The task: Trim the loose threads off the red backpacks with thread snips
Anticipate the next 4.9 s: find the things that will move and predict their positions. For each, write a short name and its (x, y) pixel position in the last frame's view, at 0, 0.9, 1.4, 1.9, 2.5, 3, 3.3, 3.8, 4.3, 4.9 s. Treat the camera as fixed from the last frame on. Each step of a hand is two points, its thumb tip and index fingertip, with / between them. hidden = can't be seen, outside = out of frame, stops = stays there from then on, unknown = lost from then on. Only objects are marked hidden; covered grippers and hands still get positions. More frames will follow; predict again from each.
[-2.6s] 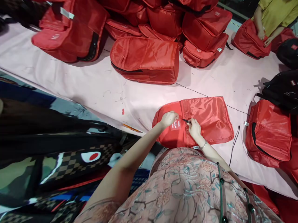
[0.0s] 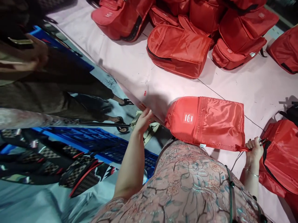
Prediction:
red inside-out backpack: (206, 123) (206, 124) (203, 118) (170, 29) stops
red inside-out backpack: (282, 155) (282, 155) (282, 155) (282, 155) (292, 157) (229, 113) (190, 101) (190, 98) (198, 114) (201, 116)
black thread snips: (262, 142) (248, 145) (273, 146) (249, 134) (271, 152) outside (243, 105) (226, 97) (230, 114) (235, 138)
left hand: (153, 111)/(154, 108) (176, 121)/(176, 121) (175, 108)/(174, 107) (195, 81)/(194, 81) (192, 117)/(192, 116) (185, 112)/(187, 113) (156, 114)/(157, 114) (159, 106)/(159, 103) (170, 102)/(165, 103) (178, 100)/(177, 97)
right hand: (256, 136)/(255, 142) (245, 143)/(244, 143) (266, 138)/(263, 142) (249, 136)/(249, 133) (271, 151)/(273, 152) (294, 102)/(286, 98) (241, 104)/(239, 104) (221, 98)/(223, 99) unknown

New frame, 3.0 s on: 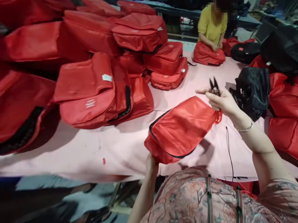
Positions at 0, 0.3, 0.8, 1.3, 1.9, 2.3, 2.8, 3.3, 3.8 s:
red inside-out backpack: (181, 130) (153, 137) (149, 136) (168, 142) (170, 143) (170, 143) (169, 143) (167, 147) (168, 146)
black thread snips: (215, 87) (198, 108) (183, 111) (194, 122) (210, 138) (210, 139) (213, 137) (173, 146) (151, 171)
left hand: (154, 151)/(157, 150) (123, 178)/(126, 176) (119, 169)/(119, 165) (133, 153)/(130, 157) (140, 145)/(139, 142) (144, 142)/(139, 139) (132, 143)/(133, 149) (139, 172)/(140, 174) (138, 176)/(141, 173)
right hand: (207, 97)/(204, 96) (195, 109)/(196, 109) (180, 114)/(183, 113) unknown

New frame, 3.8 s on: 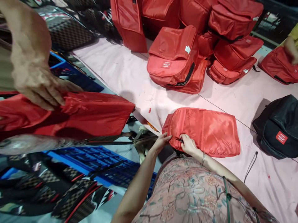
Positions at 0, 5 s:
red inside-out backpack: (202, 131) (210, 119)
black thread snips: (180, 140) (238, 150)
left hand: (173, 137)/(173, 136) (198, 138)/(190, 129)
right hand: (182, 143)/(180, 138) (233, 147)/(236, 147)

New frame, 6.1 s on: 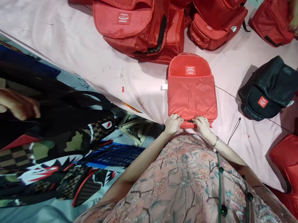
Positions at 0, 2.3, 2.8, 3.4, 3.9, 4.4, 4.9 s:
red inside-out backpack: (192, 90) (191, 99) (185, 96) (180, 102) (184, 92) stops
black thread snips: (193, 121) hidden hidden (175, 127) (183, 119) (181, 129) (178, 127)
left hand: (182, 121)/(183, 120) (182, 125)/(179, 124) (174, 124)/(172, 123) (163, 126)/(166, 124) (168, 124)/(171, 124) stops

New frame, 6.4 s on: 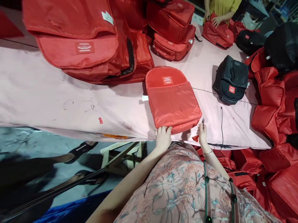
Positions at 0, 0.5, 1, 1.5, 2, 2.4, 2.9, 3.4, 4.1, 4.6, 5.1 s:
red inside-out backpack: (172, 100) (192, 104) (192, 105) (188, 107) stops
black thread snips: (203, 124) (202, 128) (204, 130) (220, 109) (196, 132) (194, 133) (195, 132) (193, 133) (190, 133) (192, 133) (189, 134)
left hand: (171, 133)/(172, 127) (180, 117)/(183, 115) unknown
right hand: (201, 124)/(199, 127) (199, 130)/(200, 126) (205, 132)/(203, 126) (218, 111)/(218, 107) (196, 134)/(197, 133) (194, 134)/(195, 134) (195, 133)/(195, 135) (193, 135)/(193, 136) (190, 135)/(190, 135) (192, 134)/(193, 136) (190, 136)/(190, 136)

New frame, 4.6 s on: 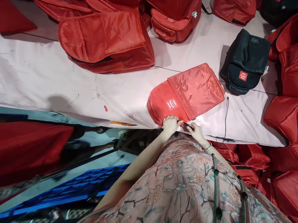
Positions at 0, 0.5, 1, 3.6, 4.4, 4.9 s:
red inside-out backpack: (186, 96) (186, 96) (186, 96) (185, 101) (178, 92) (177, 87)
black thread snips: (189, 125) (185, 126) (189, 124) hidden hidden (164, 110)
left hand: (182, 121)/(178, 120) (179, 122)/(179, 123) (181, 123)/(181, 124) (146, 112)/(145, 110) (169, 119)/(167, 121) (161, 116)/(161, 116)

